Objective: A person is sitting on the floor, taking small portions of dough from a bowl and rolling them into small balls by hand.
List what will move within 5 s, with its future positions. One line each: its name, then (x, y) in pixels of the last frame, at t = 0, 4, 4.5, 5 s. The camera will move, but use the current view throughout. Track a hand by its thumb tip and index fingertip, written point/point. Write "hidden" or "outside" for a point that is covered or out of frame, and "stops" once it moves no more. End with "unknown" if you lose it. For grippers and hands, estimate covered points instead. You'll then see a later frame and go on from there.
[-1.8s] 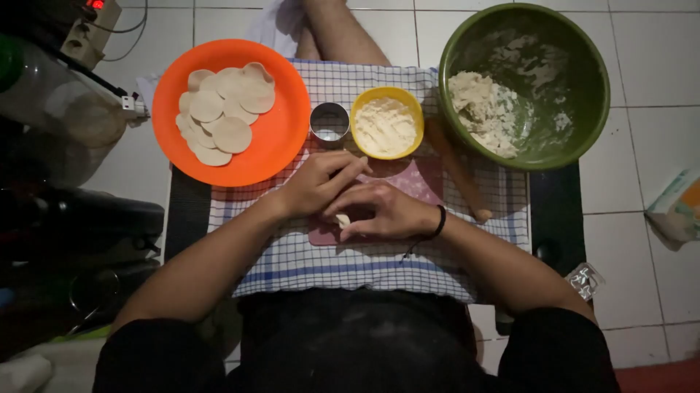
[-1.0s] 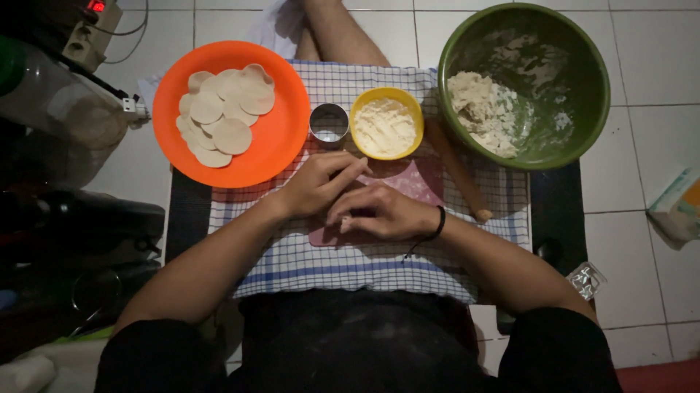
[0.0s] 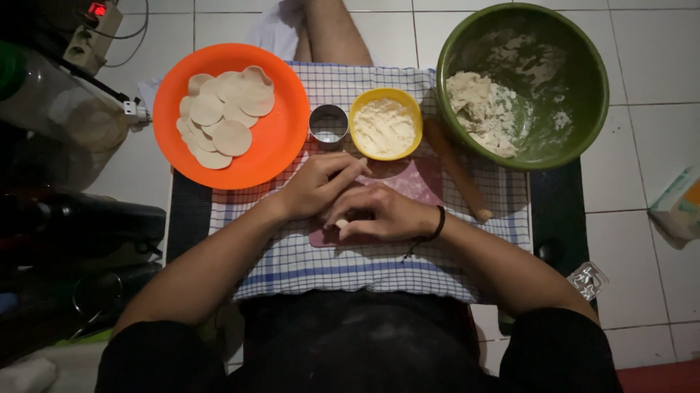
right hand: (339, 238)/(330, 224) (339, 226)/(329, 230) (336, 227)/(322, 216) (341, 228)/(327, 209)

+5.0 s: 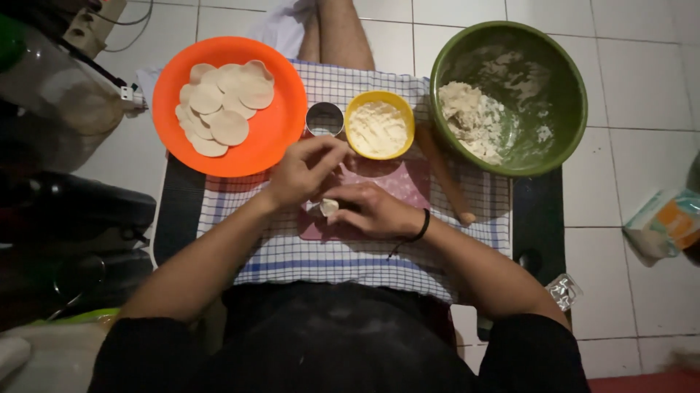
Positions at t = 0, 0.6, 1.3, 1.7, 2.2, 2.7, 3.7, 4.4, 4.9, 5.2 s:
left hand: (342, 151)/(351, 155) (348, 159)/(359, 164) (352, 162)/(359, 168) stops
right hand: (333, 219)/(321, 200) (333, 209)/(323, 210) (331, 225)/(313, 204) (333, 218)/(321, 219) (329, 220)/(320, 219) (333, 208)/(320, 209) (330, 227)/(319, 215) stops

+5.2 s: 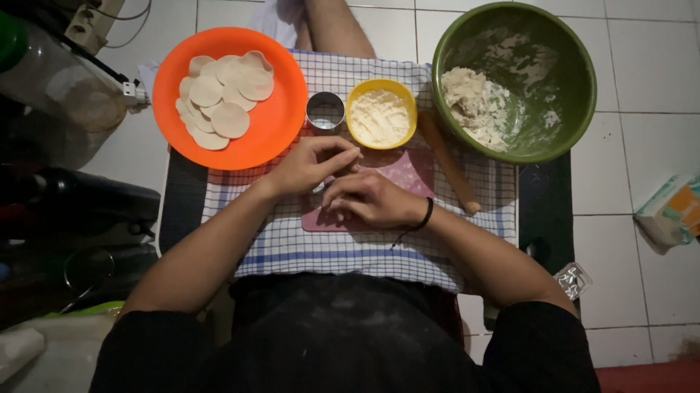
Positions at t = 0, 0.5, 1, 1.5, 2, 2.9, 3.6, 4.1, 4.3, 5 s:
right hand: (330, 203)/(323, 208) (328, 215)/(312, 196) (331, 199)/(317, 203) (331, 209)/(317, 202) (329, 215)/(317, 200) (333, 213)/(318, 194) (332, 199)/(317, 200) (329, 214)/(319, 199) (327, 212)/(318, 202) (335, 194)/(325, 198)

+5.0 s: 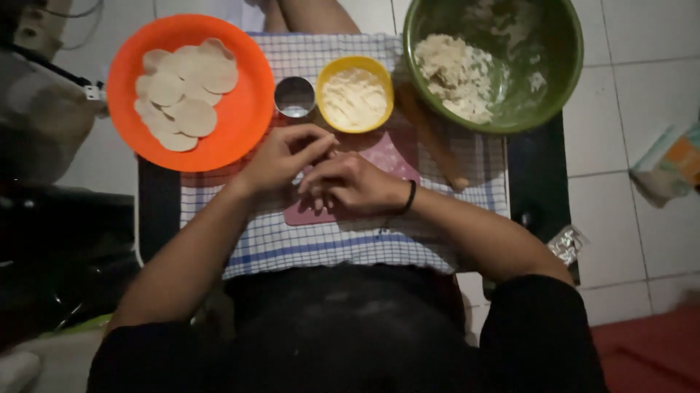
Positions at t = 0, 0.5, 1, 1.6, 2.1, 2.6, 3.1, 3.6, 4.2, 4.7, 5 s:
small piece of white dough: hidden hidden (313, 183) (313, 183) (313, 182) (312, 183) (313, 174) (316, 152) (315, 160) (307, 169) (313, 168)
left hand: (329, 146)/(336, 149) (328, 143)/(335, 146) (325, 143)/(331, 145) (321, 144)/(329, 150) (356, 281)/(350, 282) (327, 229)/(324, 223) (311, 157)/(309, 152) (316, 172)/(312, 139) (318, 165)/(316, 153) (319, 169)/(316, 151) (319, 175)/(317, 154)
right hand: (312, 186)/(301, 192) (314, 199)/(305, 196) (311, 217)/(293, 187) (312, 197)/(300, 195) (317, 208)/(311, 189) (306, 195)/(297, 184) (308, 184)/(302, 184) (306, 164)/(298, 144) (308, 170)/(298, 141) (312, 165)/(301, 161) (314, 174)/(307, 172)

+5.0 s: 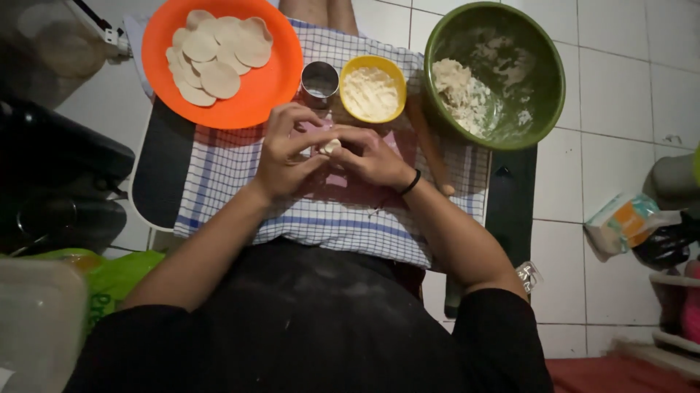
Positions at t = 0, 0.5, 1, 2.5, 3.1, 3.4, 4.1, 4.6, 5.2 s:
left hand: (337, 153)/(339, 133) (340, 157)/(346, 142) (339, 146)/(330, 128) (336, 151)/(337, 138) (330, 154)/(339, 135) (340, 151)/(335, 127) (342, 159)/(340, 132) (330, 143)/(330, 124) (326, 135)/(325, 122)
right hand: (329, 153)/(322, 151) (324, 157)/(333, 160) (327, 148)/(328, 156) (325, 152)/(321, 152) (327, 152)/(321, 145) (330, 139)/(325, 140) (326, 151)/(332, 156) (326, 161)/(327, 156) (321, 156)/(322, 153)

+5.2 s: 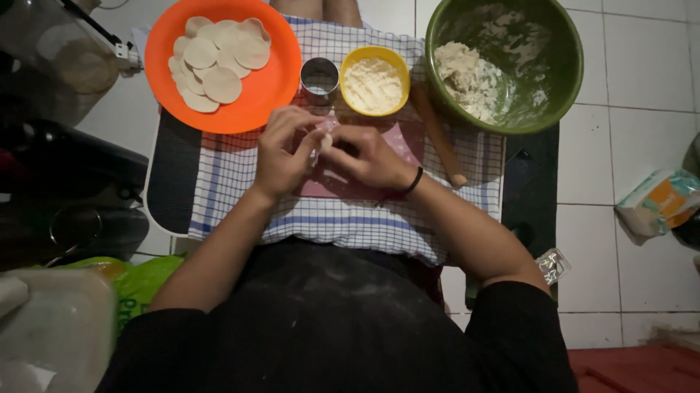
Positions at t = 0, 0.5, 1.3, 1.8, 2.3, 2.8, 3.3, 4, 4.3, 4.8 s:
left hand: (325, 132)/(324, 119) (329, 135)/(329, 130) (331, 137)/(327, 138) (337, 148)/(331, 140) (332, 146)/(326, 145) (331, 138)/(324, 143) (326, 135)/(327, 137) (322, 130)/(324, 134) (329, 137)/(326, 138) (331, 134)/(326, 146)
right hand: (322, 154)/(323, 150) (323, 150)/(326, 155) (326, 155)/(334, 155) (324, 161)/(336, 169) (326, 159)/(331, 165) (325, 156)/(337, 165) (330, 145)/(340, 165) (328, 152)/(331, 158) (328, 151)/(338, 163) (326, 154)/(334, 159)

